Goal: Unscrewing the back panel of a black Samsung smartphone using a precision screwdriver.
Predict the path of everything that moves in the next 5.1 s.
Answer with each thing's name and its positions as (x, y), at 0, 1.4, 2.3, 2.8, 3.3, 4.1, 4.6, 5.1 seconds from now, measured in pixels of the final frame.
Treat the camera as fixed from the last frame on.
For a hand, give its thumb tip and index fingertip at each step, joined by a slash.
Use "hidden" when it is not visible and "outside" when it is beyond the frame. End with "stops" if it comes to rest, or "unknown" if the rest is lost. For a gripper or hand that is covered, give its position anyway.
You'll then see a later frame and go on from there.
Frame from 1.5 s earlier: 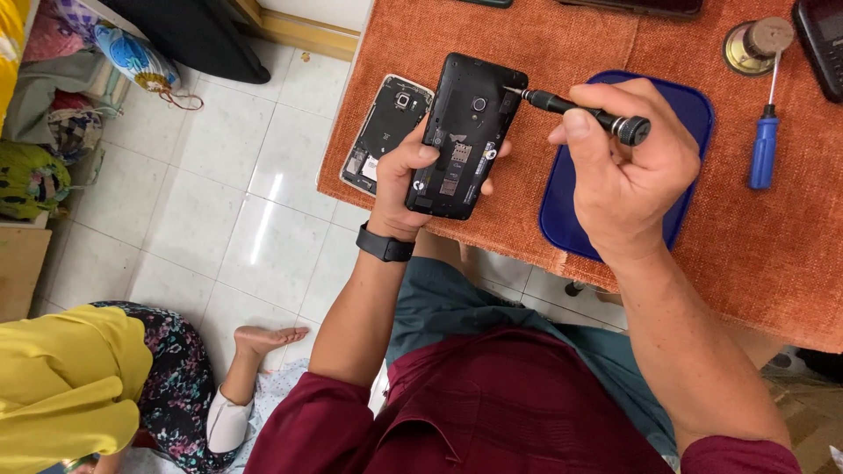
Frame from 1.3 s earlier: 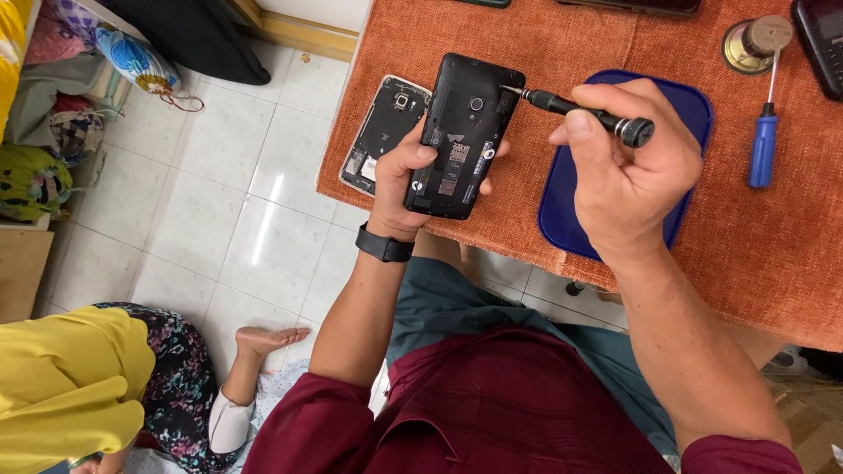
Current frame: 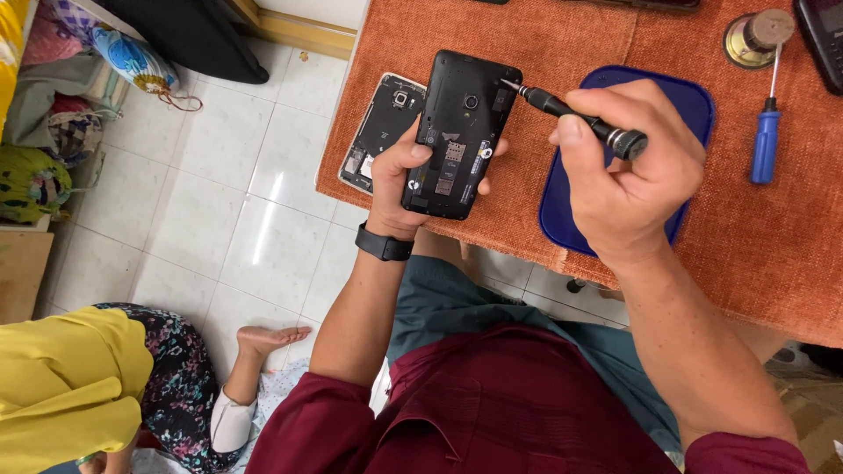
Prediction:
black precision screwdriver: (576, 116) (559, 110) (565, 95) (577, 96) (577, 114) (571, 116) (560, 114) (566, 110)
right hand: (570, 107)/(571, 103) (542, 84)/(561, 83) (567, 80)/(573, 55) (562, 88)/(586, 44) (577, 106)/(611, 62) (567, 102)/(592, 72) (543, 104)/(561, 72) (556, 94)/(576, 56)

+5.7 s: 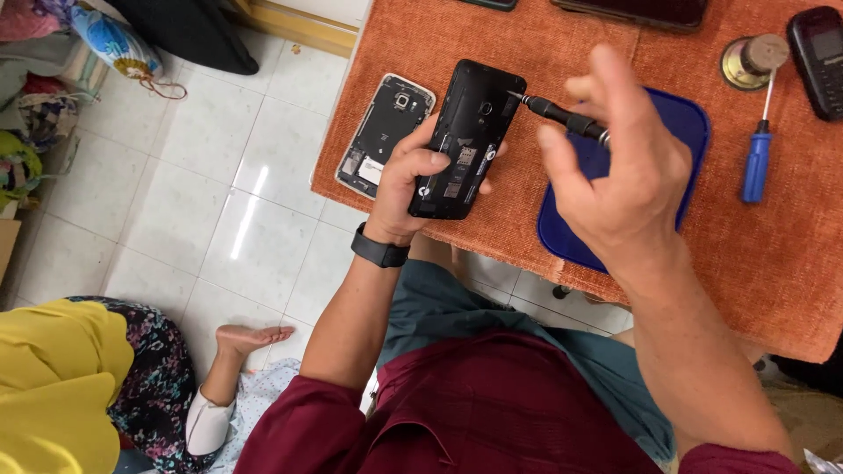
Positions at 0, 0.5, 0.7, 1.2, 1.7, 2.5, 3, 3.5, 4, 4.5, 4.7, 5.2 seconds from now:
black smartphone: (466, 140) (464, 139) (464, 136) (461, 136) (468, 140) (468, 141) (468, 141) (466, 145) (464, 127) (477, 119) (470, 93) (460, 89)
black precision screwdriver: (566, 118) (566, 119) (568, 111) (564, 111) (576, 114) (578, 120) (583, 119) (584, 121) (572, 117) (552, 117) (555, 108) (558, 107)
left hand: (448, 163)/(478, 117) (447, 161)/(477, 117) (446, 158)/(476, 117) (444, 159)/(474, 114) (451, 164)/(481, 120) (451, 165)/(481, 126) (452, 165)/(479, 117) (451, 168)/(476, 120) (464, 166)/(474, 105) (480, 155)/(481, 93) (485, 146)/(483, 80) (479, 136)/(481, 69)
right hand: (554, 111)/(599, 62) (560, 110)/(580, 92) (563, 103)/(588, 79) (554, 109)/(576, 77) (584, 116)/(603, 56) (583, 127)/(612, 70) (584, 128)/(608, 77) (593, 123)/(621, 69) (579, 121)/(570, 108) (562, 106)/(543, 105) (560, 106)/(541, 105) (563, 98)/(547, 93)

